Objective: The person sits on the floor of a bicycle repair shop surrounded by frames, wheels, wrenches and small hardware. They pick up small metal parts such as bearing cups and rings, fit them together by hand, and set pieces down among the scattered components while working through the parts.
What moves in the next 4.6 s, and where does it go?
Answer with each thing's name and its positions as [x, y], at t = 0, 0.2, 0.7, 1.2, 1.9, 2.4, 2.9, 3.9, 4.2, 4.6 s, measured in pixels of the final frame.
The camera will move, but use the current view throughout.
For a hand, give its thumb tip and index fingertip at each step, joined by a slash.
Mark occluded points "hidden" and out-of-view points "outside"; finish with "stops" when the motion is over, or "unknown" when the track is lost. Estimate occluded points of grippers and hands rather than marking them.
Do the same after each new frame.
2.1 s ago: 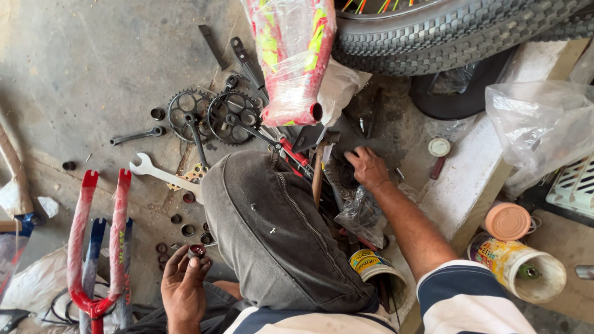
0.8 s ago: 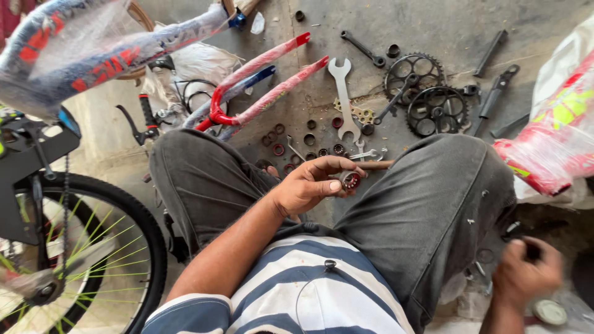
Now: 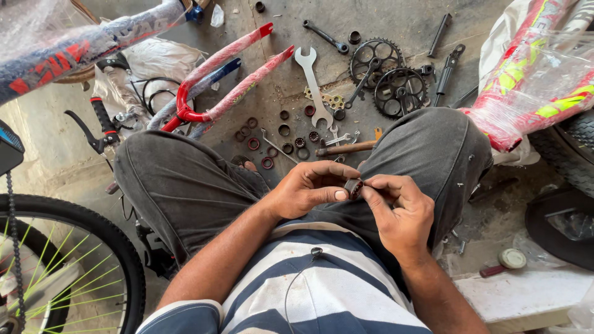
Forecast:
dark red bearing cup with ball bearings: [354, 188] [345, 192] [254, 130] [249, 130] [267, 124] [268, 129] [267, 127] hidden hidden [264, 129]
black plastic chain guard: [562, 225] [562, 225] [562, 225] [544, 237] [471, 205] [450, 191] stops
small pale bottle with green cap: [512, 259] [512, 259] [512, 259] [512, 259] [512, 259] [507, 260] [459, 228] stops
left hand: [343, 195]/[357, 174] [332, 201]/[344, 182] [252, 128]/[259, 120] [253, 124]/[254, 119] [277, 113]/[274, 107] [268, 122]/[269, 112] [275, 122]/[277, 115] [267, 126]/[264, 120] [268, 128]/[266, 124] [260, 129]/[265, 119]
right hand: [365, 189]/[374, 183] [356, 191]/[363, 184] [486, 206]/[498, 211] [539, 251]/[552, 272] [430, 226]/[440, 227] [471, 251]/[502, 247] [449, 233]/[459, 246] [484, 248]/[491, 245] [476, 244]/[488, 239] [483, 261]/[492, 257]

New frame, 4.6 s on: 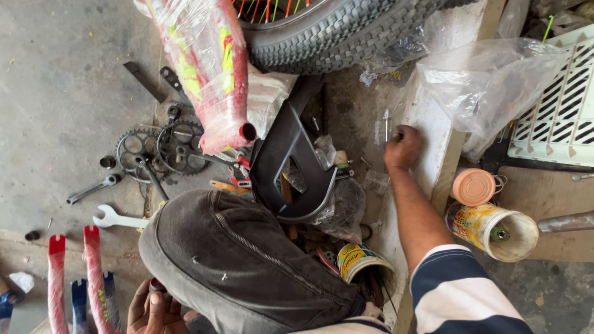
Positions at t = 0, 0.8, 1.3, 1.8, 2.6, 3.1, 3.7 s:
dark red bearing cup with ball bearings: [157, 286] [160, 285] [160, 283] [158, 286] [159, 287] [164, 280] [169, 274]
screwdriver with dark red handle: [401, 148] [401, 148] [401, 148] [349, 177] hidden hidden hidden
small clear plastic packet: [382, 132] [383, 129] [385, 122] [381, 105] [381, 105] [384, 119] [350, 171]
left hand: [153, 293]/[149, 278] [156, 298]/[151, 283] [156, 297]/[151, 282] [154, 299]/[149, 285] [158, 297]/[153, 282] [161, 278]/[159, 266] [162, 277]/[159, 263]
right hand: [393, 128]/[394, 119] [373, 128]/[395, 117] [375, 120]/[376, 108] [344, 178]/[350, 173] [360, 145]/[366, 134] [376, 121]/[387, 110] [345, 166]/[346, 165]

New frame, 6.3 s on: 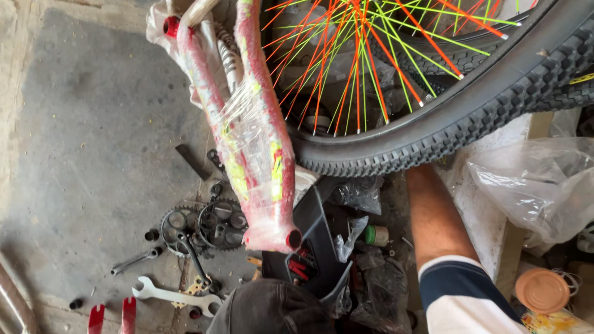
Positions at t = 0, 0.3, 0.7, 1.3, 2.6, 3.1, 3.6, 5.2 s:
left hand: [196, 317]/[191, 306] [191, 331]/[186, 314] outside outside outside outside outside [194, 283]/[202, 278]
right hand: [403, 120]/[407, 116] [402, 173]/[401, 169] [412, 239]/[404, 232] outside outside outside [215, 324]/[210, 312] [383, 142]/[387, 131]

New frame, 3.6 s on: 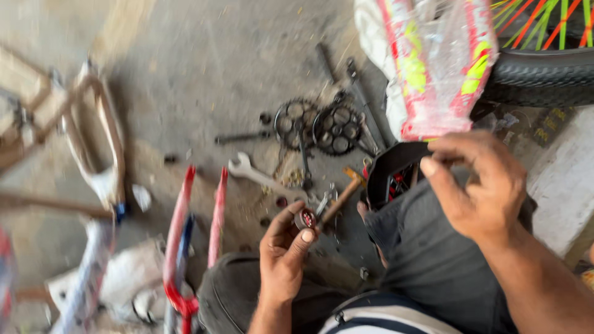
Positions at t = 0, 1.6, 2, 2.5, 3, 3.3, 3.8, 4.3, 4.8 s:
dark red bearing cup with ball bearings: [306, 219] hidden hidden hidden hidden [261, 207] [348, 195] [354, 203] [352, 204]
left hand: [310, 232]/[301, 203] [264, 184]/[265, 184] unknown
right hand: [430, 161]/[442, 144] [472, 117]/[479, 109] [472, 95]/[478, 87] [496, 114]/[507, 110] [457, 103]/[463, 100] [473, 103]/[480, 100] [485, 215]/[481, 212] [403, 203]/[394, 194] [364, 205]/[359, 195]

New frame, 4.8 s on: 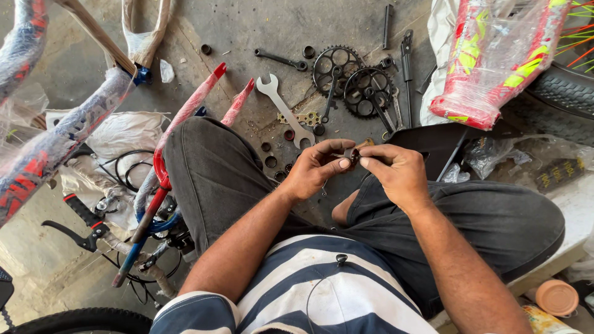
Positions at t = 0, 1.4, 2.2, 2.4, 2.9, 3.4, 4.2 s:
left hand: [346, 163]/[353, 145] [343, 149]/[357, 136] [344, 149]/[357, 139] [344, 150]/[357, 140] [342, 148]/[357, 139] [341, 148]/[358, 140] [351, 157]/[361, 149]

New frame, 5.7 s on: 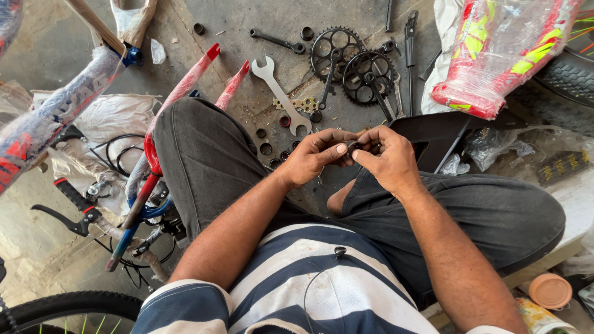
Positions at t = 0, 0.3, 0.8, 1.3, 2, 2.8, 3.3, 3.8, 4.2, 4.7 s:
dark red bearing cup with ball bearings: [353, 148] [352, 148] [351, 149] [352, 148] [352, 148] [331, 131] [324, 132] [324, 132] hidden hidden
red bearing cup: [285, 122] [285, 122] [285, 122] [285, 122] [285, 122] [285, 122] [300, 114] [315, 107] [347, 134] [347, 141]
left hand: [343, 146]/[356, 138] [343, 146]/[355, 139] [343, 146]/[355, 139] [343, 147]/[356, 139] [343, 144]/[356, 136] [328, 137]/[335, 122] [287, 130]/[280, 119] [324, 116]/[317, 106] [347, 147]/[345, 127] [346, 154]/[344, 133]
right hand: [356, 152]/[361, 143] [354, 153]/[360, 143] [353, 151]/[359, 144] [355, 149]/[360, 143] [364, 143]/[364, 141] [337, 180]/[344, 176] [339, 180]/[341, 176] [350, 155]/[346, 150] [364, 133]/[364, 127] [355, 138]/[355, 131]

